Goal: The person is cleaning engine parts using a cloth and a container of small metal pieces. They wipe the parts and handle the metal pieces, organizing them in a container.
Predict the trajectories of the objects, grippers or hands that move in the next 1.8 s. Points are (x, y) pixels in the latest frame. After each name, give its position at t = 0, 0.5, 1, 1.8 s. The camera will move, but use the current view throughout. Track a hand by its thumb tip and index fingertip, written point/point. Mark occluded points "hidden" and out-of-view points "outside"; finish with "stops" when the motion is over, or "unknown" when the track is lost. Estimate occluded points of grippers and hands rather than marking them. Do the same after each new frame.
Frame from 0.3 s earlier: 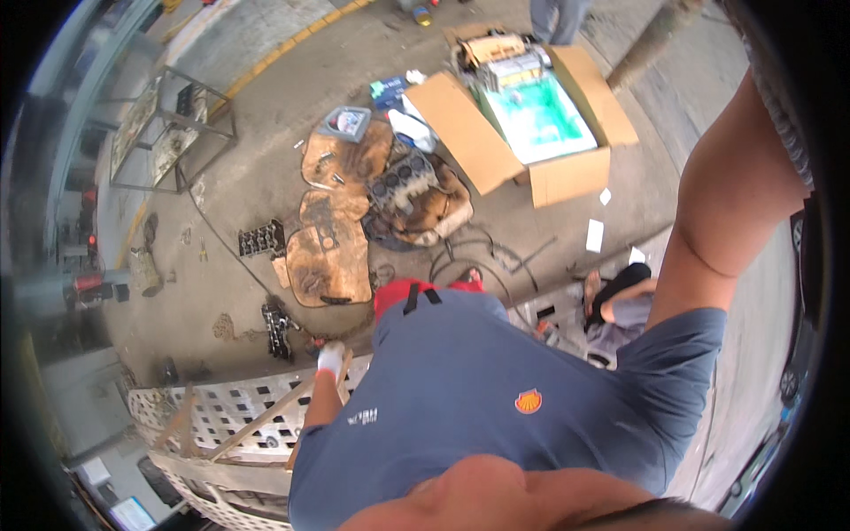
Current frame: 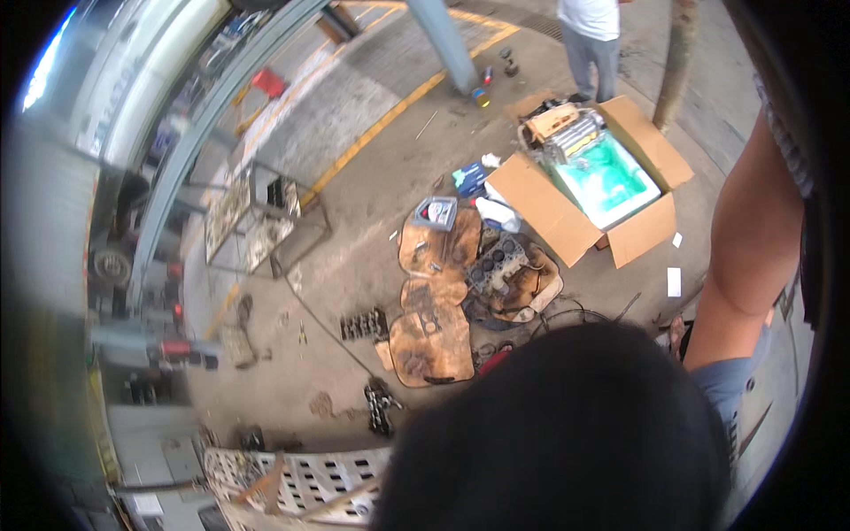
white plastic container of bolts: hidden hidden (538, 429) (521, 419)
left hand: (439, 404)/(438, 407) (441, 329)/(441, 331) (512, 338)/(514, 333) (507, 397)/(507, 395)
right hand: (774, 160)/(764, 138) (691, 507)/(702, 493) unknown

